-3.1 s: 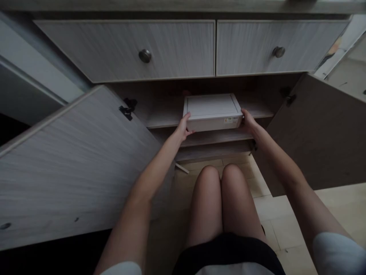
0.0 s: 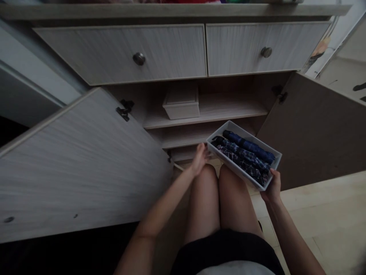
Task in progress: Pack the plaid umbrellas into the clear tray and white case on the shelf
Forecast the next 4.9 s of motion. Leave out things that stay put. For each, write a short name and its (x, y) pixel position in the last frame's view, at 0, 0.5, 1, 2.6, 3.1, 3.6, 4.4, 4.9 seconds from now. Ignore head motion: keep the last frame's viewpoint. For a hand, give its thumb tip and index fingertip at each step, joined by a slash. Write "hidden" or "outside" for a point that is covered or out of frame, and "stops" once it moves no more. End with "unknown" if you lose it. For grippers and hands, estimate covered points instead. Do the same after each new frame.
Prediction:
clear plastic tray: (244, 156) (231, 128) (216, 110) (217, 104) stops
blue plaid folded umbrella: (249, 147) (239, 126) (223, 108) hidden (254, 97) (258, 101) hidden hidden
navy and white plaid umbrella: (245, 154) (230, 128) (215, 109) (222, 101) (222, 101) (219, 99) (249, 97) (253, 101)
black plaid folded umbrella: (240, 160) (221, 130) (206, 110) (207, 101) stops
left hand: (202, 139)/(206, 141) (220, 129)/(218, 126) (210, 122)/(209, 121) (210, 117)/(213, 111) stops
right hand: (269, 167)/(262, 162) (239, 141)/(238, 142) unknown

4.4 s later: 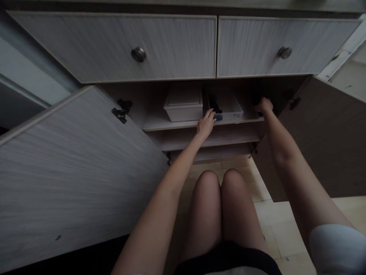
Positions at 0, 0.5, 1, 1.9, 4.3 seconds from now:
black plaid folded umbrella: (213, 103) (213, 103) (227, 104) (249, 104) (265, 117)
left-hinged wood-grain cabinet door: (77, 179) (77, 179) (77, 179) (77, 179) (146, 156)
right-hinged wood-grain cabinet door: (320, 141) (320, 141) (320, 141) (320, 141) (286, 141)
left hand: (215, 120)/(216, 113) (214, 120)/(216, 113) (214, 120)/(214, 109) (214, 121)/(215, 114) (143, 200)/(142, 191)
right hand: (254, 107)/(260, 101) (235, 92)/(234, 89) unknown

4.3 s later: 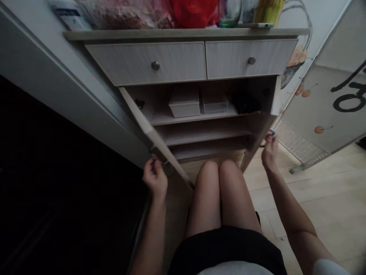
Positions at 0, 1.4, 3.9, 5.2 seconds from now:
left-hinged wood-grain cabinet door: (154, 139) (169, 118) (170, 120) (168, 127)
right-hinged wood-grain cabinet door: (264, 126) (241, 112) (240, 114) hidden
left hand: (155, 160)/(153, 159) (204, 110)/(204, 111) (197, 107)/(202, 122) (187, 126)/(193, 136)
right hand: (270, 136)/(263, 135) (213, 105)/(214, 105) unknown

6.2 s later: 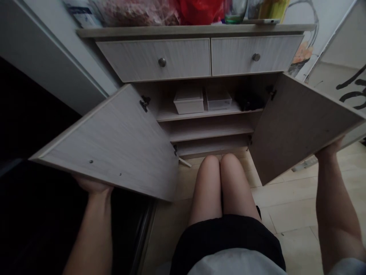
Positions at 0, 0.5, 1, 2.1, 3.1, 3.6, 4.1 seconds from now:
clear plastic tray: (218, 99) (218, 99) (218, 99) (215, 95) (218, 139) (214, 154) (213, 153)
black plaid folded umbrella: (243, 101) (243, 101) (243, 101) (243, 101) (243, 101) (241, 98) (235, 100)
left-hinged wood-grain cabinet door: (120, 147) (114, 148) (112, 146) stops
left hand: (75, 163)/(97, 151) (65, 164)/(90, 151) (71, 179)/(90, 158) (96, 195)/(94, 187) (200, 151)/(199, 150) (189, 154)/(195, 157) (187, 152)/(196, 156)
right hand: (351, 125)/(323, 128) (365, 123)/(331, 124) outside/(364, 126) (222, 99)/(221, 101) (214, 163)/(210, 155) (241, 102)/(248, 100) (240, 103)/(243, 101)

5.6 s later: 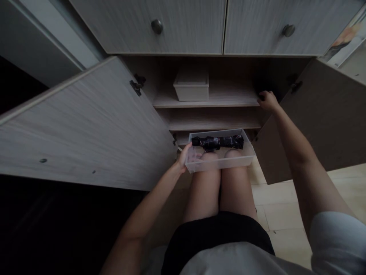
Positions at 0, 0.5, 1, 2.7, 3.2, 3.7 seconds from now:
blue plaid folded umbrella: hidden (263, 90) (235, 108) (219, 149) (219, 150) (217, 155)
navy and white plaid umbrella: hidden hidden (274, 89) (265, 91) (232, 107) (221, 149)
left hand: (191, 143)/(200, 150) (192, 142)/(201, 149) (191, 142)/(201, 148) (192, 141)/(200, 145) (192, 142)/(200, 144) (193, 141)/(202, 142)
right hand: (257, 101)/(258, 95) (258, 101)/(266, 93) (251, 115)/(245, 105) (264, 99)/(269, 97) (249, 114)/(245, 110) (243, 152)/(234, 145)

